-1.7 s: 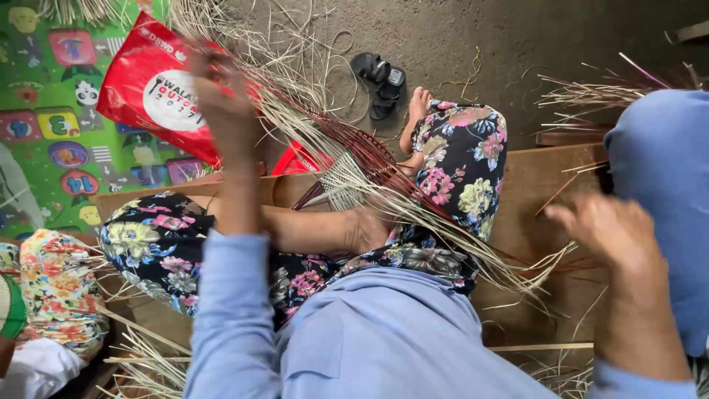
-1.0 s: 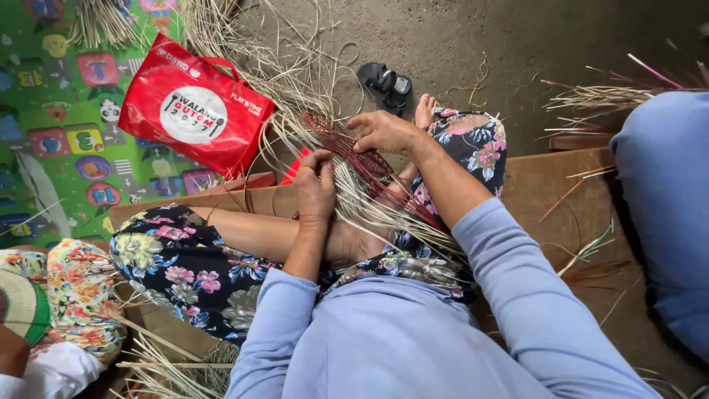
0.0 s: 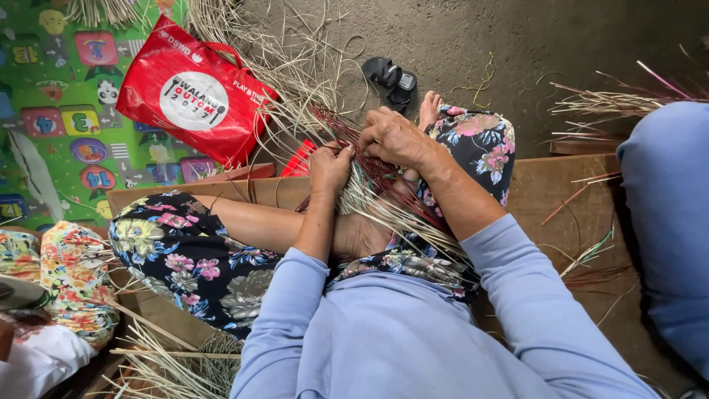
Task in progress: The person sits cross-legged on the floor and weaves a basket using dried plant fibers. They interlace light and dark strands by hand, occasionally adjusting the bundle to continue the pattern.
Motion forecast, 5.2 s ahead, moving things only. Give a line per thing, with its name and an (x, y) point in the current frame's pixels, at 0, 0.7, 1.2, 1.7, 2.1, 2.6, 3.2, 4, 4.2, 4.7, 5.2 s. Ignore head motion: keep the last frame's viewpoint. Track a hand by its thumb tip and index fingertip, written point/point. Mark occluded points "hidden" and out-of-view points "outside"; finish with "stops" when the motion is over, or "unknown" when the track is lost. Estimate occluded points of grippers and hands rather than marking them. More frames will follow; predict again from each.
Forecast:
left hand: (352, 148)/(348, 150) (359, 145)/(352, 150) (361, 140)/(350, 147) (349, 138)/(348, 141) (358, 140)/(353, 141) (350, 141)/(352, 136) (362, 145)/(354, 144) stops
right hand: (361, 154)/(365, 152) (372, 143)/(361, 136) (371, 148)/(366, 131) (367, 151)/(363, 148) (372, 150)/(371, 146) (360, 145)/(360, 140) (347, 136)/(351, 132) (364, 150)/(374, 145) (365, 145)/(375, 144) (370, 140)/(383, 142) (370, 153)/(386, 153)

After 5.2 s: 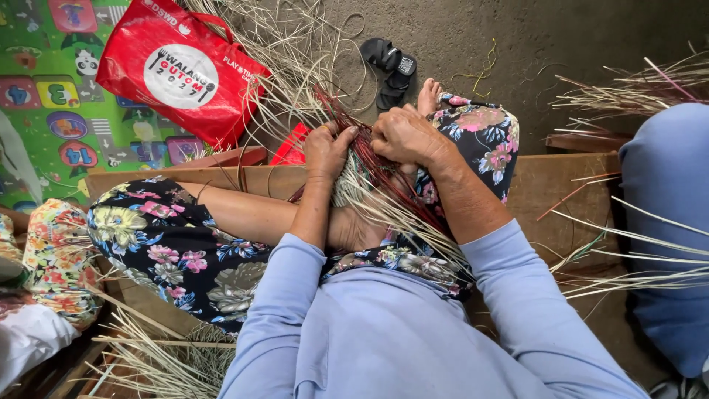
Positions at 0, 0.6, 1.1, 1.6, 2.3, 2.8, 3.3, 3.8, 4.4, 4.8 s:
left hand: (352, 130)/(346, 133) (351, 121)/(345, 139) (323, 135)/(310, 110) (394, 178)/(399, 165) (375, 117)/(366, 118) (366, 106)/(345, 119) (365, 120)/(355, 129) (382, 107)/(367, 120) (368, 118)/(353, 130) (406, 94)/(403, 97)
right hand: (370, 144)/(386, 146) (372, 133)/(357, 120) (361, 121)/(354, 121) (388, 77)/(388, 79) (371, 119)/(370, 120) (366, 122)/(363, 125) (362, 131)/(356, 124) (361, 120)/(363, 119) (362, 128)/(355, 127) (354, 114)/(358, 117)

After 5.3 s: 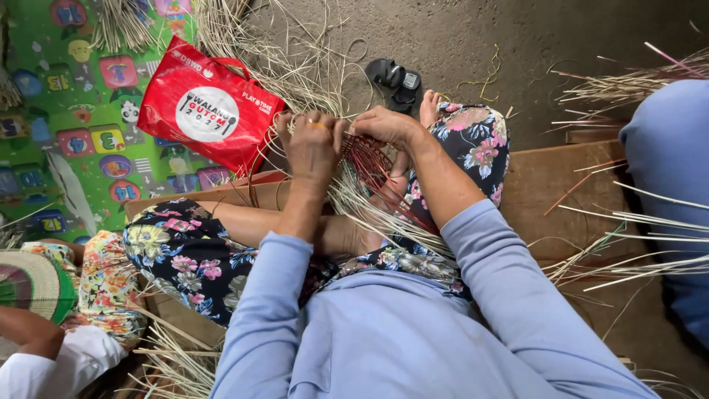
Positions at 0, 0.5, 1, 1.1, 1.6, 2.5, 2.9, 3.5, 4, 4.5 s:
single dark fiber strand: hidden hidden hidden hidden hidden (334, 166) (330, 168) (326, 168) (320, 160) (321, 161)
left hand: (349, 122)/(336, 129) (367, 106)/(376, 100) (352, 115)/(336, 136) (348, 117)/(333, 128) (292, 122)/(300, 125) (327, 190)/(321, 188) (312, 190)/(307, 190) (309, 189)/(315, 186) (285, 176)/(296, 175) (298, 181)/(297, 181)
right hand: (354, 130)/(352, 133) (335, 131)/(339, 113) (351, 134)/(353, 134) (348, 136)/(350, 135) (351, 135)/(349, 138) (346, 144)/(341, 136) (343, 156)/(333, 133) (341, 143)/(338, 134) (344, 137)/(347, 135) (344, 139)/(346, 135)

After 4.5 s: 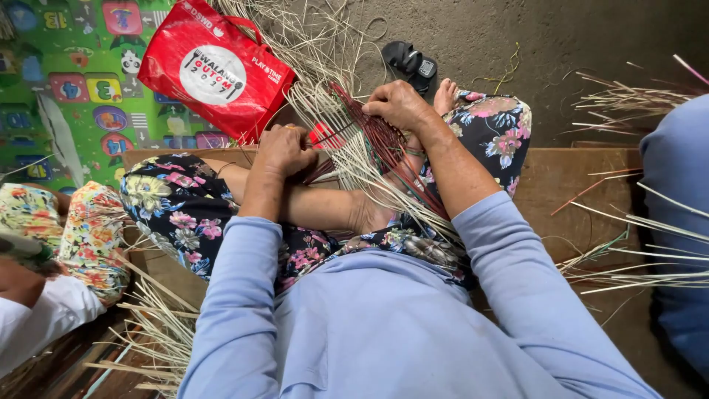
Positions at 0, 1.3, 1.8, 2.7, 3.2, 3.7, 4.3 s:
partly woven basket of cream and maroon fibers: (363, 153) (353, 156) (357, 152) (346, 158) (348, 152) (358, 156) (351, 158)
single dark fiber strand: (336, 132) (257, 137) (332, 151) (342, 151) (356, 144) (277, 117) (271, 124)
left hand: (309, 150)/(308, 150) (114, 152)/(107, 150) (112, 226)/(112, 218) (296, 144)/(305, 129) (334, 152)/(335, 150) (338, 151)/(335, 149) (330, 146)/(328, 147)
right hand: (363, 111)/(365, 108) (382, 120)/(387, 127) (384, 131)/(385, 132) (376, 145)/(371, 127) (354, 184)/(332, 166) unknown

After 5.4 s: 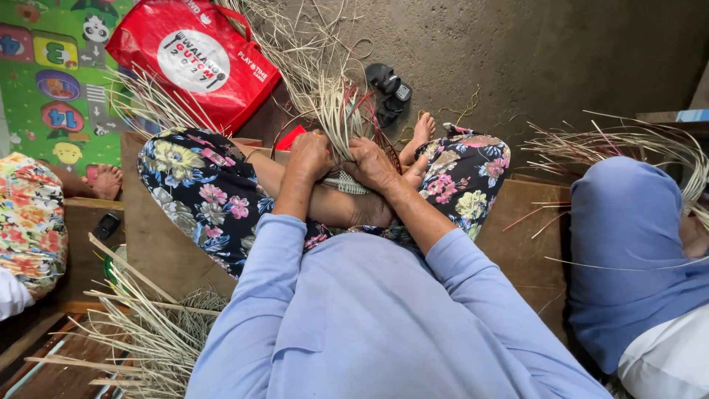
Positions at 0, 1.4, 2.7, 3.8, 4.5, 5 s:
left hand: (328, 150)/(328, 154) (338, 155)/(339, 155) (341, 162)/(336, 157) (346, 155)/(338, 154) stops
right hand: (341, 166)/(348, 163) (347, 145)/(354, 143) (353, 159)/(363, 154) (354, 153)/(365, 148) (358, 157)/(371, 152) (359, 154)/(370, 153)

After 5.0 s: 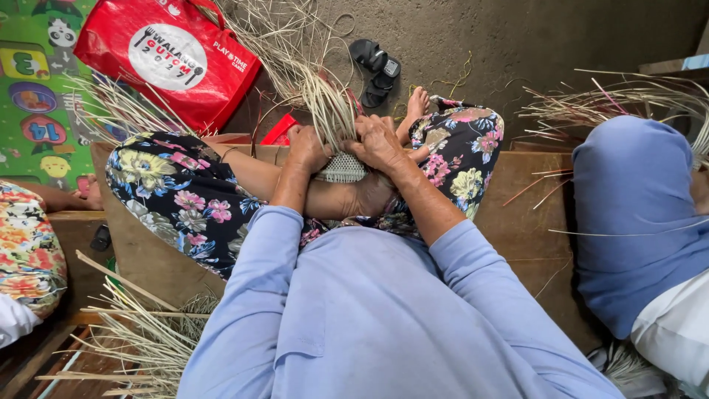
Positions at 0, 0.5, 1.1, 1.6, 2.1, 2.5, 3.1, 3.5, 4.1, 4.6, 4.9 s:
left hand: (332, 148)/(323, 146) (342, 147)/(335, 151) (340, 152)/(331, 150) (337, 145)/(330, 150) (345, 149)/(337, 150) (347, 153)/(339, 150) (348, 151)/(339, 150) (349, 148)/(345, 147) (354, 152)/(345, 148) (346, 145)/(340, 146) (353, 150)/(344, 148)
right hand: (341, 145)/(353, 142) (339, 138)/(351, 132) (346, 158)/(356, 140) (349, 149)/(363, 142) (356, 139)/(368, 138) (355, 139)/(366, 133) (364, 152)/(373, 144) (362, 145)/(373, 139) (357, 136)/(365, 130) (365, 149)/(372, 143) (366, 133)/(375, 132)

